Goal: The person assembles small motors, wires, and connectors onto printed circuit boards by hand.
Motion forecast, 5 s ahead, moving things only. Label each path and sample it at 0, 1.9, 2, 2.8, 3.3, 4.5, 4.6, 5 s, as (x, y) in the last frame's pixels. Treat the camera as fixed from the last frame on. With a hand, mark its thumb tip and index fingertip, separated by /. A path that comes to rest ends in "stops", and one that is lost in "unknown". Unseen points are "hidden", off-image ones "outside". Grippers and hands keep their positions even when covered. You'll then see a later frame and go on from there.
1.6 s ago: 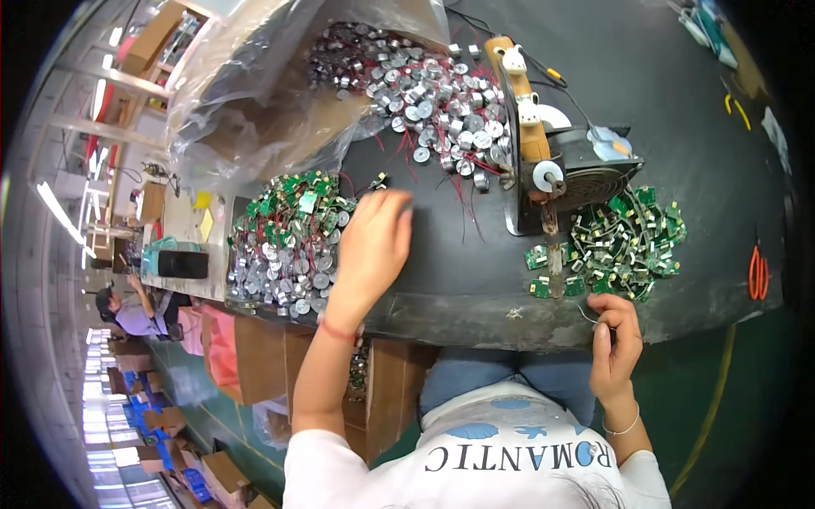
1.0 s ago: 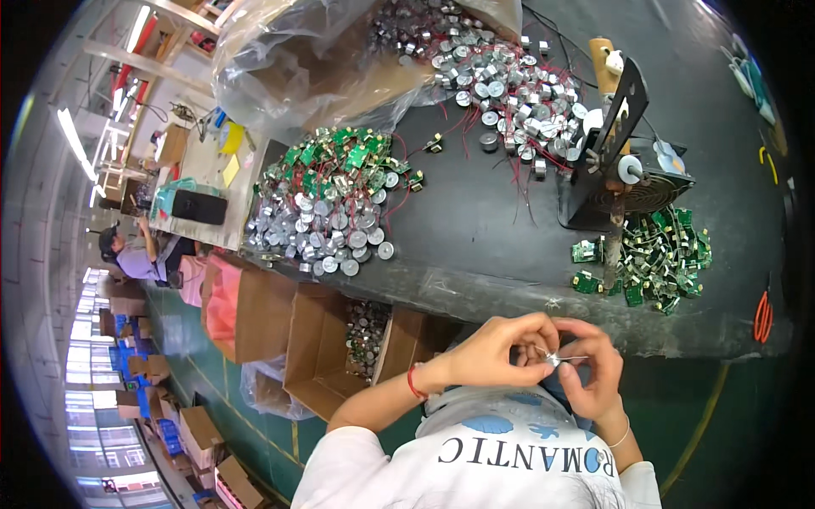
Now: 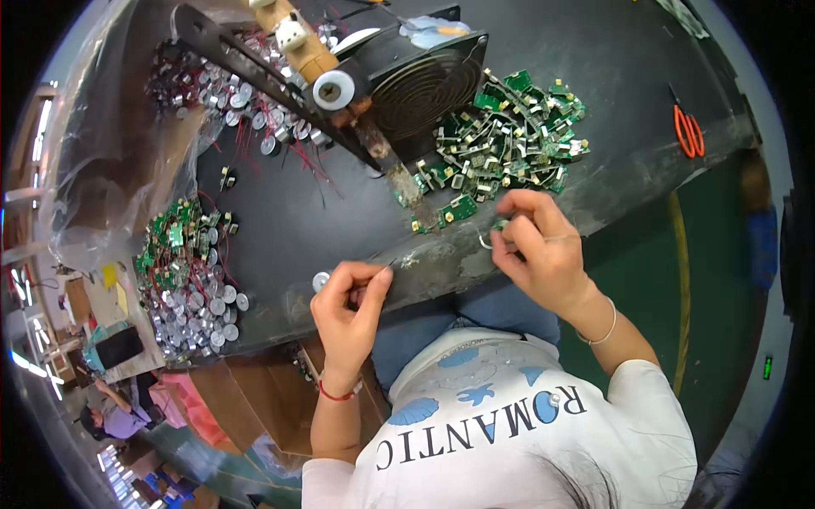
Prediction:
thin silver solder wire: (485, 244) (463, 260) (462, 259) (464, 265) (468, 274) (468, 326) (484, 332) (524, 223)
small silver motor with wires: hidden hidden hidden hidden hidden (425, 346) (407, 362) (365, 323)
small green circuit board: (502, 229) (452, 230) (451, 226) (451, 240) (450, 244) hidden hidden hidden
left hand: (385, 273)/(381, 275) (432, 253)/(424, 249) unknown
right hand: (501, 239)/(515, 241) (474, 254)/(482, 251) (474, 254)/(482, 252) (478, 257)/(486, 257) (487, 265)/(492, 262) (456, 324)/(473, 315) (462, 325)/(484, 319) (485, 229)/(488, 228)

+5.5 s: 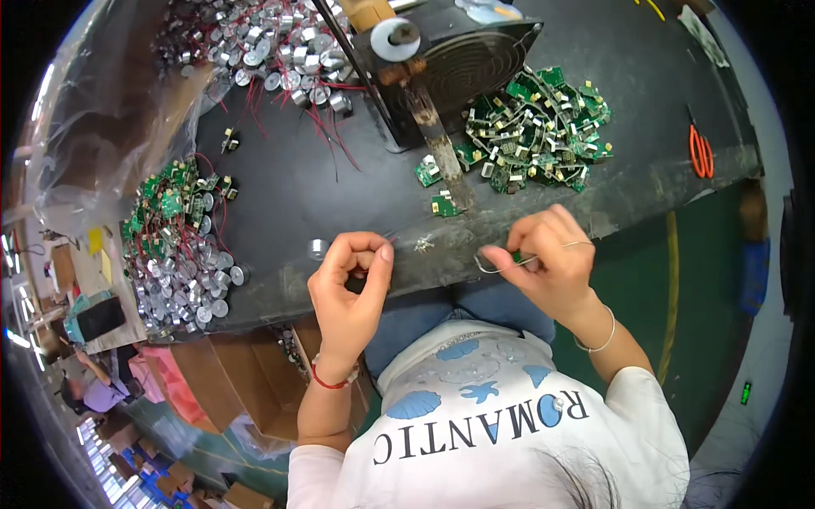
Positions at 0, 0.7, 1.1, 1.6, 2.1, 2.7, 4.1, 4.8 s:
thin silver solder wire: (507, 267) (490, 273) (488, 258) (490, 249) (489, 245) (492, 253) (474, 236) (513, 258)
small green circuit board: (479, 214) (476, 239) (480, 221) (484, 211) (483, 221) (169, 213) hidden hidden
small green circuit board: (446, 204) (446, 204) (446, 204) (446, 204) (446, 204) (446, 204) (446, 204) (465, 224)
left hand: (383, 245)/(381, 246) (446, 262)/(443, 256) (450, 239)/(442, 234) (451, 237)/(441, 228) (456, 243)/(446, 233) (167, 232)/(159, 231) (302, 238)/(302, 235) (408, 267)/(403, 264)
right hand: (501, 247)/(527, 254) (504, 270)/(512, 268) (503, 254)/(515, 255) (505, 245)/(519, 248) (502, 246)/(515, 248) (518, 262)/(519, 259) (481, 230)/(482, 222) (517, 248)/(535, 248)

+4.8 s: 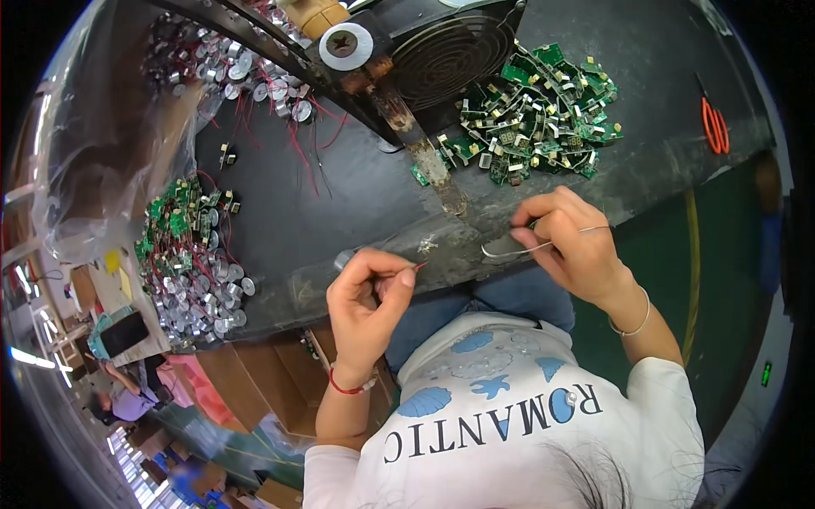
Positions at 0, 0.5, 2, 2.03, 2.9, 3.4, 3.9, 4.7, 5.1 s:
thin silver solder wire: (520, 252) (487, 281) (481, 234) (480, 233) (477, 249) (494, 271) (495, 296) (506, 236) (509, 207)
small silver motor with wires: hidden hidden hidden hidden hidden hidden (383, 266) (308, 243) (327, 247)
small green circuit board: (462, 224) (476, 243) (474, 218) (473, 218) (471, 228) hidden hidden hidden hidden
left hand: (411, 268)/(405, 266) (438, 263)/(429, 262) (450, 240)/(438, 230) (449, 240)/(438, 231) (447, 243)/(436, 240) (201, 208)/(186, 181) (407, 263)/(370, 267) (365, 240)/(365, 238) (403, 239)/(398, 241)
right hand: (523, 240)/(541, 240) (498, 284)/(518, 270) (489, 234)/(506, 241) (488, 235)/(505, 241) (493, 249)/(509, 255) (515, 282)/(516, 282) (499, 299)/(511, 287) (506, 227)/(516, 229) (504, 208)/(519, 208)

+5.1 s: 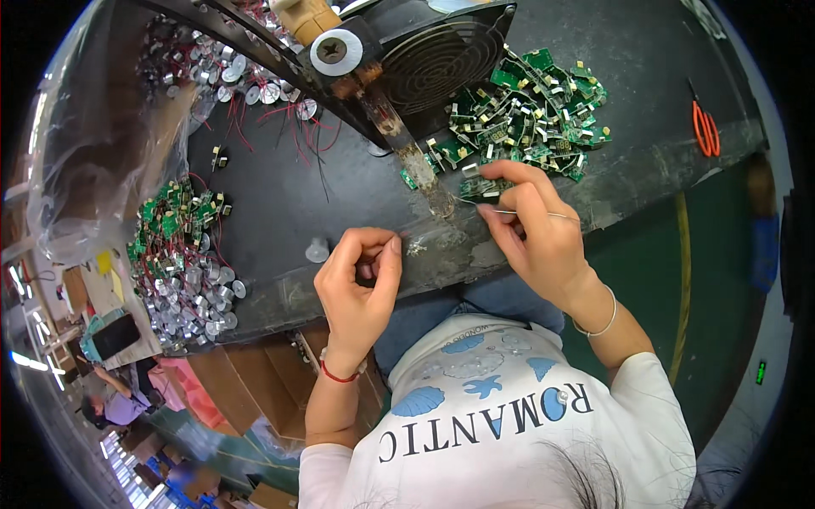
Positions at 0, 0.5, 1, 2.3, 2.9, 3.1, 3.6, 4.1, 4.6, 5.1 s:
thin silver solder wire: (499, 211) (504, 230) (503, 225) (484, 239) (484, 241) (481, 242) (480, 242) (513, 217) (507, 228) (513, 220)
small silver motor with wires: (317, 251) (321, 255) (324, 255) hidden hidden hidden hidden (306, 286) hidden hidden
small green circuit board: (485, 188) (474, 207) (509, 209) (471, 222) (464, 229) (466, 230) (468, 234) (295, 237) hidden hidden
small green circuit board: hidden hidden (469, 206) (469, 206) (469, 206) (469, 206) (469, 206) (469, 206) (490, 212) (504, 204)
left hand: (393, 243)/(388, 244) (400, 252)/(398, 250) (400, 250)/(397, 252) (440, 241)/(430, 236) (442, 247)/(434, 242) (439, 244)/(432, 239) (441, 245)/(433, 236) (268, 246)/(266, 250) (288, 126)/(276, 88) (297, 73)/(258, 41)
right hand: (493, 212)/(508, 213) (498, 211)/(506, 214) (517, 233)/(523, 221) (500, 242)/(513, 248) (498, 246)/(515, 253) (503, 245)/(518, 255) (491, 245)/(506, 253) (501, 230)/(519, 229) (499, 223)/(515, 227) (525, 235)/(530, 235)

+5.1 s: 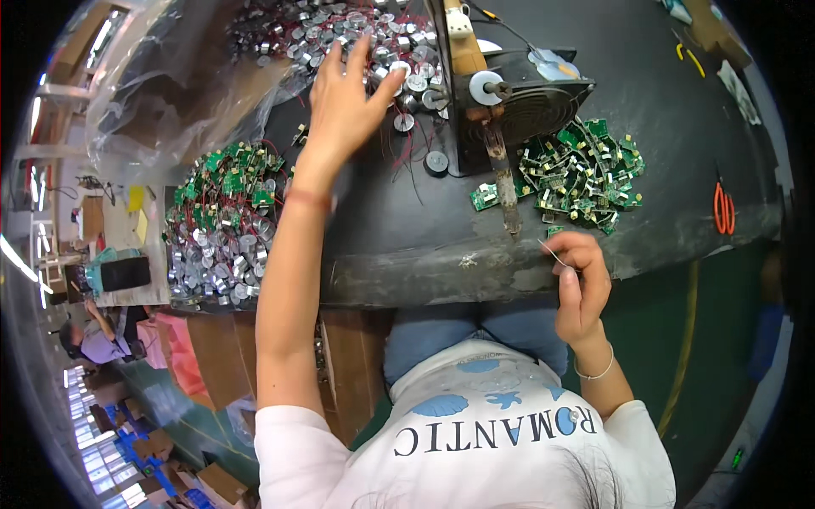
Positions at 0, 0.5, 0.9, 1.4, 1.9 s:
thin silver solder wire: (554, 255) (559, 266) (536, 294) (502, 342) (567, 255)
small silver motor with wires: hidden hidden (356, 226) (444, 339) (381, 240)
left hand: (406, 86)/(377, 45) (392, 194)/(382, 148) (367, 235)/(358, 211) (446, 352)/(462, 321) (438, 249)/(434, 250)
right hand: (561, 269)/(565, 269) (573, 280)/(569, 278) (549, 301)/(554, 297) (490, 337)/(511, 329) (556, 258)/(569, 258)

